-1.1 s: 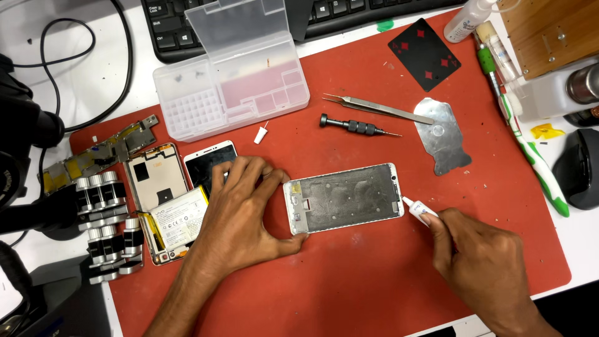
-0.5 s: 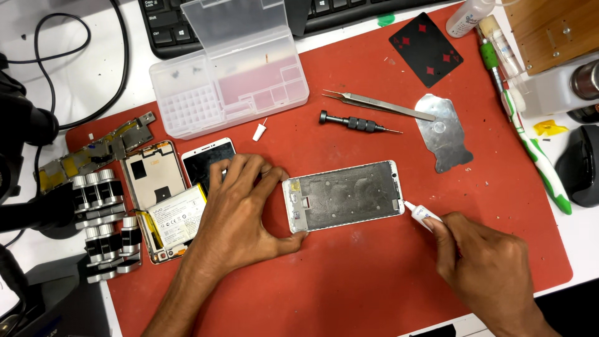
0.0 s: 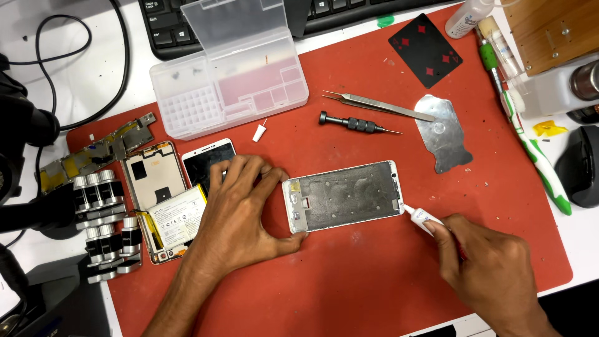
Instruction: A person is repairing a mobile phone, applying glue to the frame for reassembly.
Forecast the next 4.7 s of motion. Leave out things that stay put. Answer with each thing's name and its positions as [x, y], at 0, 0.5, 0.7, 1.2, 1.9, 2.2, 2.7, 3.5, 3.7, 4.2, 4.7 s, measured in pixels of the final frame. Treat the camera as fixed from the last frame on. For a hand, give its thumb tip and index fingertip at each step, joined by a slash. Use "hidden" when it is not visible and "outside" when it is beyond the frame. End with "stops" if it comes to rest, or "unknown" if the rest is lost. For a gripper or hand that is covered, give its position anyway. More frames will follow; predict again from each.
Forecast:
white and red glue tube: [436, 229] [454, 200] [457, 156] [435, 44] [370, 103] [345, 138] [344, 113] [338, 134] stops
small white glue cap with pin: [259, 132] [259, 132] [259, 132] [259, 132] [259, 132] [271, 130] [289, 128] [303, 138] stops
left hand: [308, 238]/[286, 180] [308, 236]/[283, 179] [309, 239]/[279, 180] [259, 170]/[243, 141] [272, 137]/[249, 129] [272, 136]/[268, 133] [293, 132]/[294, 118] [304, 139]/[314, 124] stops
right hand: [437, 223]/[448, 243] [453, 198]/[460, 204] [431, 174]/[446, 163] [421, 52]/[419, 35] [356, 117]/[359, 93] [328, 151]/[321, 123] [326, 122]/[321, 98] [330, 134]/[317, 131] [331, 136]/[319, 134] stops

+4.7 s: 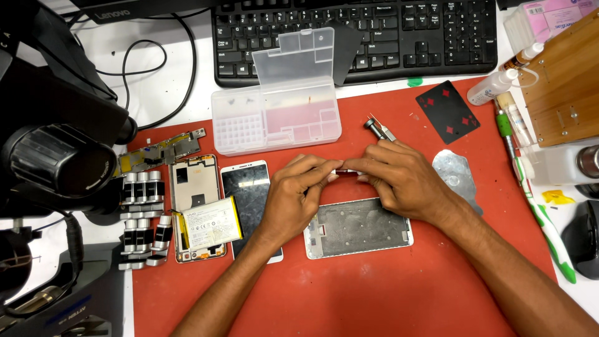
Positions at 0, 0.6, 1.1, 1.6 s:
left hand: [333, 174]/[344, 164] [340, 180]/[347, 151] [339, 176]/[342, 169] [345, 177]/[342, 183]
right hand: [355, 172]/[346, 169] [351, 184]/[352, 168] stops

